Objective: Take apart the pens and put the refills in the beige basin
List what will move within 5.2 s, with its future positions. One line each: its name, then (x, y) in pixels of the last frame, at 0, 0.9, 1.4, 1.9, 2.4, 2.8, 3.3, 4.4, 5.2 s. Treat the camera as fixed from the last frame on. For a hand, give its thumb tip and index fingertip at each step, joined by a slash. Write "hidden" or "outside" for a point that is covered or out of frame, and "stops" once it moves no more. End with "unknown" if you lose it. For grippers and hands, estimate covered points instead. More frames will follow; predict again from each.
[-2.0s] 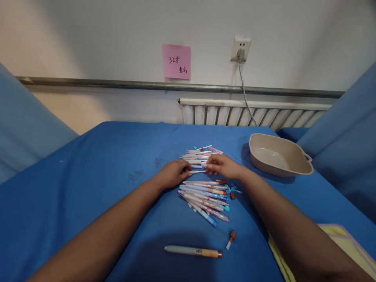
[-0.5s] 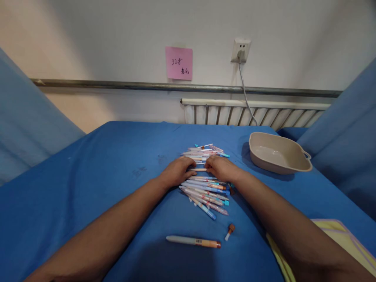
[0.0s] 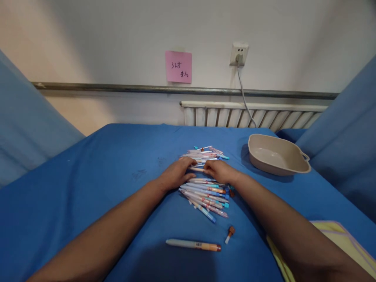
peach pen: (198, 169) (197, 168) (192, 168) (177, 163) (194, 167) hidden hidden hidden hidden
cream and orange pen: (203, 180) (203, 180) (203, 180) (203, 180) (203, 180) (201, 174) (197, 170) (198, 174) (190, 169)
left hand: (194, 174)/(197, 167) (190, 164)/(190, 168) (188, 171)/(188, 170) (175, 166)/(173, 166) (189, 166)/(190, 163) (194, 177)/(195, 175) (193, 174)/(195, 168) (193, 176)/(195, 165) (185, 170)/(183, 171)
right hand: (205, 172)/(205, 172) (209, 172)/(209, 171) (209, 168)/(209, 168) (201, 172)/(202, 171) (208, 173)/(208, 169) (209, 176)/(206, 173) (203, 174)/(204, 176) (204, 177)/(203, 177) (217, 172)/(214, 171)

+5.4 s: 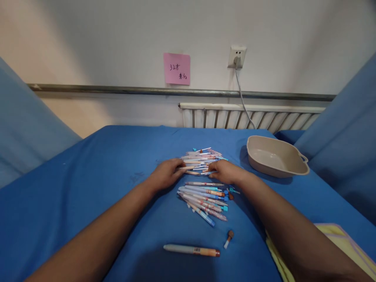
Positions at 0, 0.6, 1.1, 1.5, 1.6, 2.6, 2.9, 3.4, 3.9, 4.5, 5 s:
pale blue pen with orange end: (192, 250) (192, 250) (192, 250) (192, 250) (192, 250) (192, 250) (201, 241) (206, 227) (206, 229) (201, 230) (201, 230)
bunch of pastel pens: (203, 203) (203, 203) (203, 203) (203, 203) (203, 203) (208, 205) (208, 209) (210, 212) (211, 214) (204, 219) (204, 219)
cream and orange pen: (193, 172) (195, 176) (190, 173) (198, 169) (200, 167) hidden hidden hidden hidden hidden hidden
white pen with pink print: (204, 184) (204, 184) (204, 184) (204, 184) (204, 184) (208, 185) (201, 182) (201, 190) (201, 177) stops
left hand: (187, 171)/(187, 171) (193, 178)/(192, 177) (187, 176)/(187, 176) (190, 173)/(190, 172) (191, 172)/(192, 169) (202, 229)/(209, 194) (207, 225)/(210, 196) (215, 228)/(211, 198) (213, 228)/(210, 199) (196, 179)/(197, 176) (194, 176)/(197, 175)
right hand: (211, 177)/(208, 176) (204, 179)/(204, 178) (218, 172)/(217, 170) (210, 176)/(211, 170) (210, 172)/(211, 167) (209, 184)/(209, 178) (207, 184)/(205, 180) (205, 191)/(202, 188) (209, 179)/(208, 177) (205, 179)/(204, 178) (205, 179)/(205, 179)

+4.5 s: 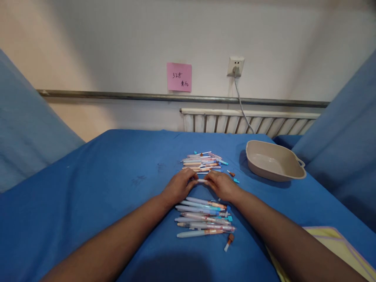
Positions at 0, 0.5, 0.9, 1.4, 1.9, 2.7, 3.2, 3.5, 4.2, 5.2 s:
white pen with pink print: (201, 181) (200, 179) (199, 181) (197, 176) (197, 176) (194, 175) hidden hidden hidden hidden
light blue pen with copper top: (206, 203) (206, 203) (206, 203) (206, 203) (206, 203) (206, 203) (198, 191) (200, 184) stops
left hand: (197, 182)/(198, 179) (196, 179)/(198, 178) (194, 177)/(198, 176) (186, 172)/(188, 171) (191, 178)/(192, 175) (190, 178)/(193, 171) (196, 193)/(197, 190) (194, 187)/(197, 174) (194, 182)/(196, 174) (198, 184)/(199, 182)
right hand: (206, 182)/(205, 182) (206, 182)/(206, 182) (205, 183)/(206, 183) (211, 179)/(211, 179) (205, 180)/(204, 181) (203, 194)/(204, 189) (206, 191)/(202, 188) (208, 186)/(209, 191) (206, 185)/(205, 187) (208, 181)/(206, 180)

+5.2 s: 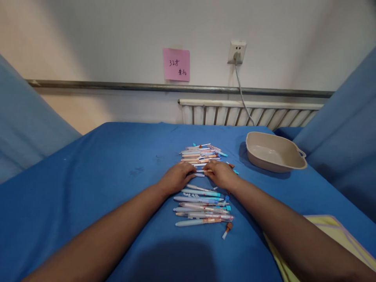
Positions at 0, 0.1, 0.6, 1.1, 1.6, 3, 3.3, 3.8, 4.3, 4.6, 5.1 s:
white patterned pen: (201, 189) (201, 189) (201, 189) (197, 189) (196, 181) (196, 179) (194, 175) (196, 175) (198, 168) (195, 168) hidden
left hand: (195, 176)/(196, 174) (196, 175)/(196, 174) (194, 172)/(194, 168) (194, 190)/(193, 186) (192, 177)/(195, 173) (194, 180)/(198, 170) (183, 172)/(188, 169) (189, 177)/(193, 170) (190, 172)/(192, 167) (177, 170)/(179, 165) (188, 175)/(192, 168)
right hand: (206, 173)/(204, 171) (209, 172)/(207, 171) (217, 166)/(217, 165) (203, 193)/(202, 190) (203, 183)/(204, 183) (204, 180)/(205, 182) (211, 177)/(211, 177) (203, 179)/(203, 178) (209, 172)/(208, 168) (209, 172)/(208, 169) (204, 191)/(202, 183)

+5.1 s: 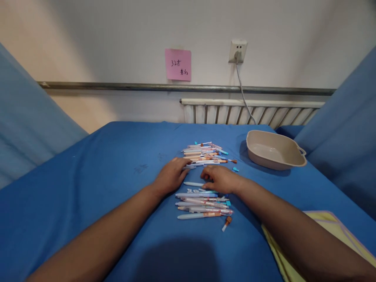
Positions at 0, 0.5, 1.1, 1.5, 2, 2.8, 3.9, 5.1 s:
mint pen with teal top: (199, 184) (199, 174) (199, 174) (199, 171) (199, 169) (204, 167) hidden hidden
light blue pen with blue top: (198, 194) (198, 194) (198, 194) (198, 194) (198, 194) (198, 194) (198, 178) (197, 175)
left hand: (189, 171)/(193, 164) (192, 173)/(193, 175) (192, 174)/(195, 165) (190, 175)/(192, 173) (192, 172)/(193, 170) (199, 172)/(198, 171) (193, 179)/(195, 179) (189, 179)/(191, 174)
right hand: (205, 187)/(202, 179) (204, 177)/(203, 178) (204, 176)/(204, 177) (210, 173)/(208, 172) (209, 171)/(208, 170) (213, 168)/(211, 167) (204, 180)/(203, 180) (208, 176)/(208, 176)

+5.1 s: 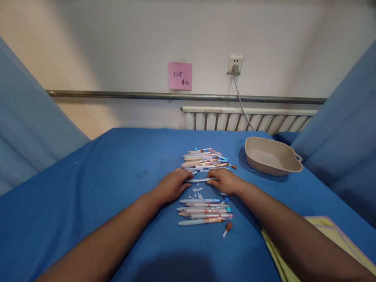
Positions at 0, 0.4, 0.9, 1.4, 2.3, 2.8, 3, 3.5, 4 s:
light blue pen with blue top: (199, 180) (197, 181) (186, 176) (206, 178) (205, 182) (205, 182) (205, 182) hidden hidden
lavender pen with blue top: (200, 201) (200, 201) (200, 201) (200, 201) (202, 197) (200, 190) (198, 194) (200, 183) (200, 182)
left hand: (191, 184)/(192, 179) (193, 183)/(194, 181) (174, 181)/(176, 179) (199, 180)/(203, 173) (205, 186)/(209, 176) (196, 193)/(196, 189) (194, 198)/(197, 193) (195, 185)/(197, 182) (193, 182)/(197, 180)
right hand: (209, 181)/(209, 181) (204, 179)/(204, 179) (203, 176)/(204, 177) (224, 171)/(220, 167) (234, 172)/(232, 170) (208, 197)/(206, 193) (209, 198)/(205, 196) (209, 185)/(208, 187) (207, 184)/(206, 184)

